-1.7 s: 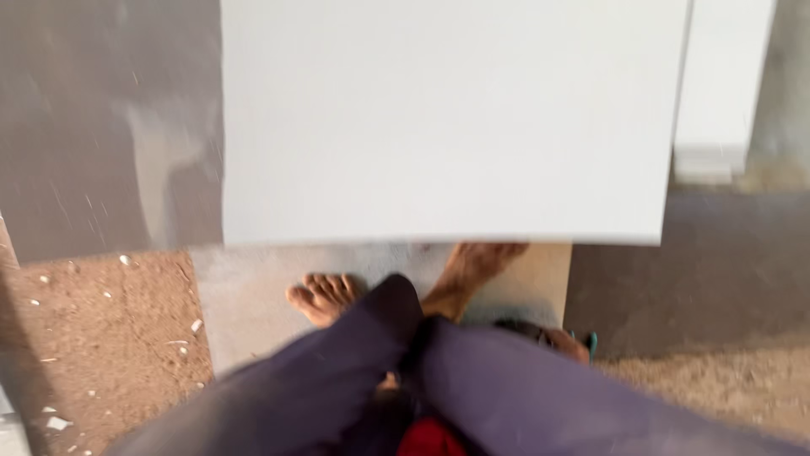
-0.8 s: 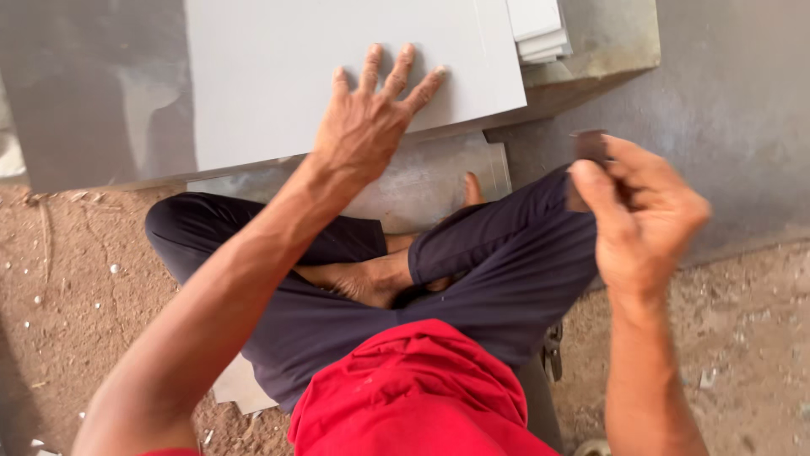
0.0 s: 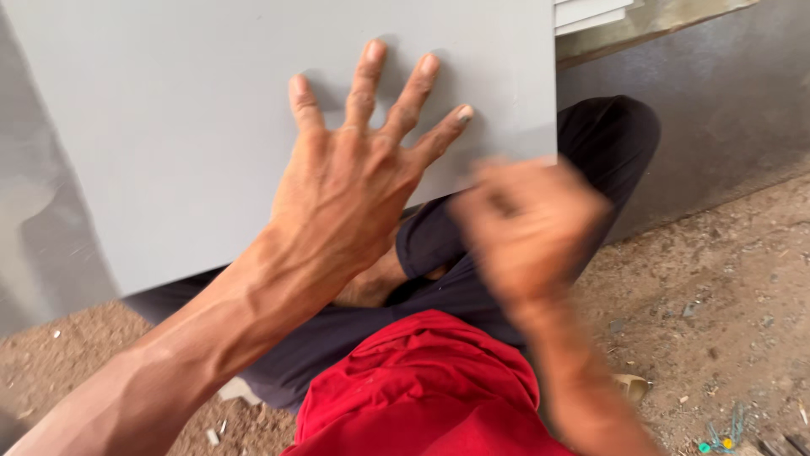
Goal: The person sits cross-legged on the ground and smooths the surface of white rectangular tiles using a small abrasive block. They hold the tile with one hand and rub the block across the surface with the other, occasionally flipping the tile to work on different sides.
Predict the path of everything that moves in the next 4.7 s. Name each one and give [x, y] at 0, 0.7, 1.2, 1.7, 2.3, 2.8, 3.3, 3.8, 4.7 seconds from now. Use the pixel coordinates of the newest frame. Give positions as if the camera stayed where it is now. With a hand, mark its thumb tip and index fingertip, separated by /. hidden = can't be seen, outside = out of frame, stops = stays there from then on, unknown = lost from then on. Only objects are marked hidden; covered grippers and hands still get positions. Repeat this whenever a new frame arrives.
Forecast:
grey metal sheet with mottled bare strip: [240, 114] [242, 125] [253, 128] [259, 115] [290, 158] [305, 174] [262, 185] [290, 189] [290, 178]
small dark flat hand tool: [494, 193] [547, 186] [625, 197] [535, 125] [536, 281] [578, 180] hidden hidden [581, 181]
left hand: [393, 174]/[464, 99] [381, 198]/[457, 127] [383, 215]/[462, 125] [400, 203]/[453, 158] [329, 260]/[419, 237] [371, 245]/[422, 180] [353, 260]/[391, 201] [366, 253]/[418, 174] [397, 237]/[439, 167]
right hand: [478, 174]/[483, 166] [555, 190]/[568, 170] [575, 157]/[587, 143] [539, 147]/[537, 144] [568, 286]/[552, 276] [579, 201]/[585, 182] [482, 203]/[463, 206] [489, 308]/[478, 306] [603, 203]/[603, 183]

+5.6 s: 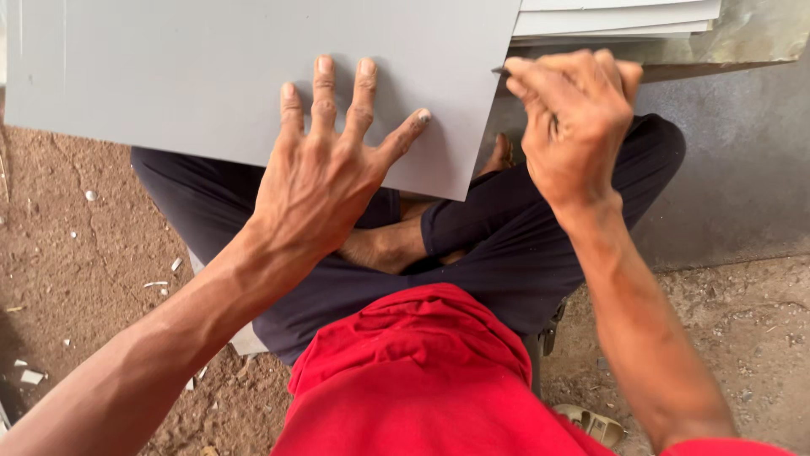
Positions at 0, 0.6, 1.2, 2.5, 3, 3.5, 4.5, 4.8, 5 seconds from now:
grey metal sheet with mottled bare strip: [266, 57] [270, 45] [234, 60] [228, 63] [238, 45] [234, 53] [258, 48] [350, 66] [300, 58]
small dark flat hand tool: [504, 72] [452, 262] [604, 126] [531, 153] [590, 181] [382, 169] [563, 192] [607, 198] [644, 186]
left hand: [358, 159]/[417, 106] [327, 175]/[384, 137] [392, 133]/[469, 49] [364, 175]/[426, 101] [357, 159]/[429, 95] [367, 161]/[430, 91] [387, 153]/[443, 101] [306, 180]/[387, 164] [304, 196]/[345, 115]
right hand: [515, 95]/[518, 85] [474, 213]/[469, 211] [596, 143]/[608, 126] [529, 161]/[536, 150] [587, 153]/[587, 134] [425, 174]/[442, 167] [497, 148]/[495, 123] [594, 219]/[590, 214] [642, 167]/[629, 150]

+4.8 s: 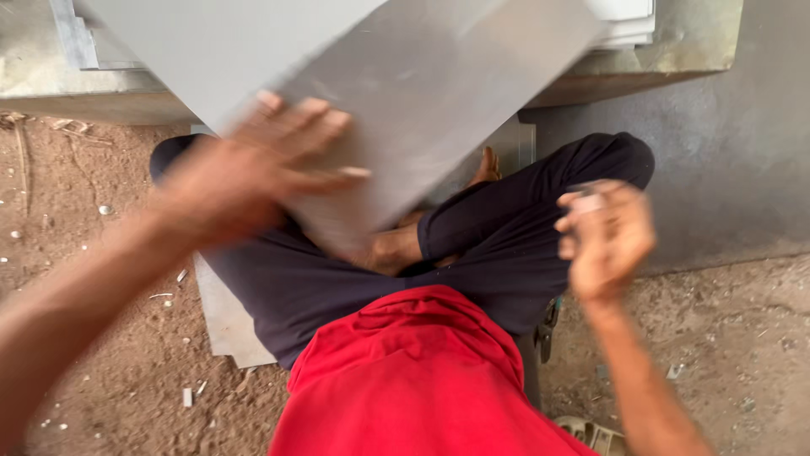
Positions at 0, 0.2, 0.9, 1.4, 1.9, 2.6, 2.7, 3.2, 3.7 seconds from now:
grey metal sheet with mottled bare strip: [342, 70] [297, 60] [324, 84] [309, 80] [299, 84] [305, 83] [327, 85] [276, 85] [291, 76]
small dark flat hand tool: [585, 194] [617, 179] [541, 172] [489, 167] [515, 176] [548, 187] [553, 188] [473, 119] hidden
left hand: [298, 179]/[377, 163] [296, 194]/[337, 115] [353, 176]/[397, 114] [353, 162]/[408, 94] [388, 155]/[435, 87] [385, 167]/[440, 86] [371, 171]/[436, 91] [355, 195]/[391, 141] [342, 185]/[392, 122]
right hand: [574, 213]/[570, 210] [614, 161]/[601, 147] [464, 111]/[455, 108] [483, 186]/[487, 196] [511, 121]/[518, 112] [541, 169]/[544, 167] [554, 176]/[563, 166] [489, 122]/[473, 117] [458, 228]/[451, 236]

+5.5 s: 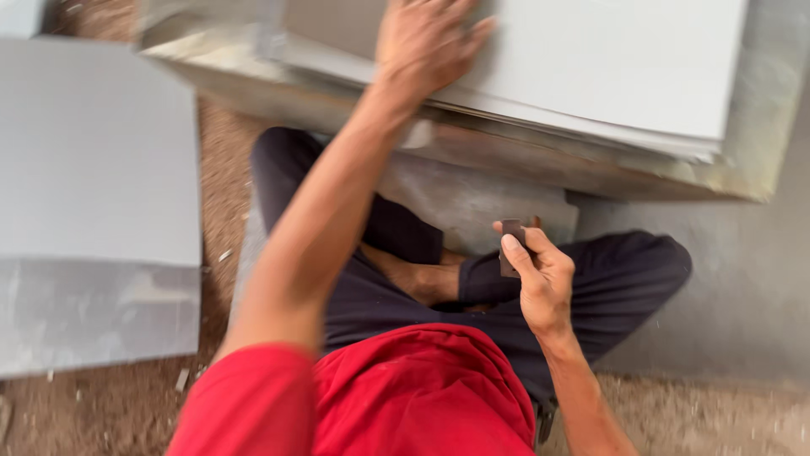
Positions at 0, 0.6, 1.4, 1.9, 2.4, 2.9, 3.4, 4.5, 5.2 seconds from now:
grey metal sheet with scribed lines: [532, 44] [414, 64] [427, 71] [440, 76] [438, 82] [443, 75] [419, 69] [432, 81] [440, 94]
small dark flat hand tool: [511, 247] [613, 133] [565, 215] [545, 163] [628, 200] [658, 240] hidden [584, 124] [588, 176]
left hand: [490, 22]/outside [469, 172]/[543, 137] [475, 165]/[550, 117] [492, 162]/[572, 105] [498, 165]/[566, 122] [489, 166]/[556, 123] [487, 170]/[545, 134] [441, 168]/[497, 133] [457, 180]/[528, 129]
right hand: [510, 242]/[501, 231] [629, 147]/[627, 143] [571, 233]/[572, 231] [579, 163]/[585, 159] [627, 210]/[643, 198] [639, 218]/[651, 208] [610, 172]/[597, 160] [597, 142]/[598, 132] [588, 184]/[595, 177]

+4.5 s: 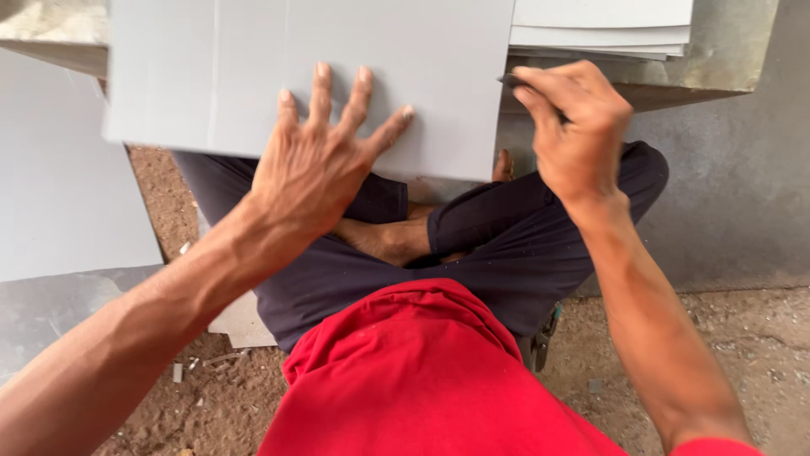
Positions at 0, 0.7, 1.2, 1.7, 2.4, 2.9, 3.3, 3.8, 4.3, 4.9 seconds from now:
grey metal sheet with scribed lines: [310, 57] [328, 70] [334, 65] [325, 65] [311, 48] [308, 34] [286, 55] [257, 64] [259, 57] [267, 59]
small dark flat hand tool: [511, 81] [524, 146] [606, 165] [530, 168] hidden hidden hidden hidden hidden [533, 137]
left hand: [356, 159]/[410, 107] [376, 171]/[446, 96] [384, 158]/[449, 96] [381, 157]/[448, 102] [354, 146]/[424, 100] [367, 156]/[416, 103] [246, 171]/[334, 154] [368, 166]/[432, 113] [372, 175]/[437, 108] [399, 160]/[469, 79]
right hand: [530, 102]/[528, 90] [525, 157]/[532, 147] [581, 143]/[584, 131] [543, 175]/[552, 158] [541, 143]/[547, 133] [513, 94]/[492, 85] [546, 228]/[545, 215] [571, 117]/[575, 104] [534, 84]/[529, 87] [541, 141]/[549, 128]

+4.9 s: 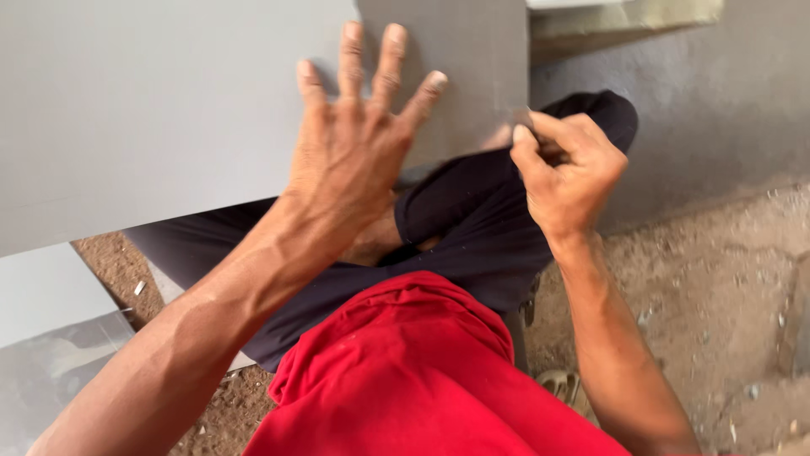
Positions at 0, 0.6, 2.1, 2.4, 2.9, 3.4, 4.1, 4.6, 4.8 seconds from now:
grey metal sheet with scribed lines: [234, 89] [253, 76] [214, 58] [319, 62] [309, 64] [262, 72] [295, 75] [300, 79] [300, 81]
small dark flat hand tool: [523, 127] [585, 141] hidden [634, 183] [487, 93] [440, 62] [402, 163] [526, 160] [507, 156]
left hand: [388, 169]/[448, 77] [383, 156]/[443, 89] [345, 149]/[403, 98] [203, 186]/[289, 151] [335, 185]/[376, 133] [332, 182]/[372, 113] [362, 165]/[404, 90] [360, 165]/[410, 95] [358, 159]/[413, 91]
right hand: [532, 130]/[537, 115] [588, 158]/[583, 138] [457, 166]/[456, 153] [627, 178]/[613, 163] [502, 91]/[500, 88] [466, 111]/[459, 103] [417, 147]/[426, 133] [540, 167]/[537, 149] [493, 158]/[500, 159]

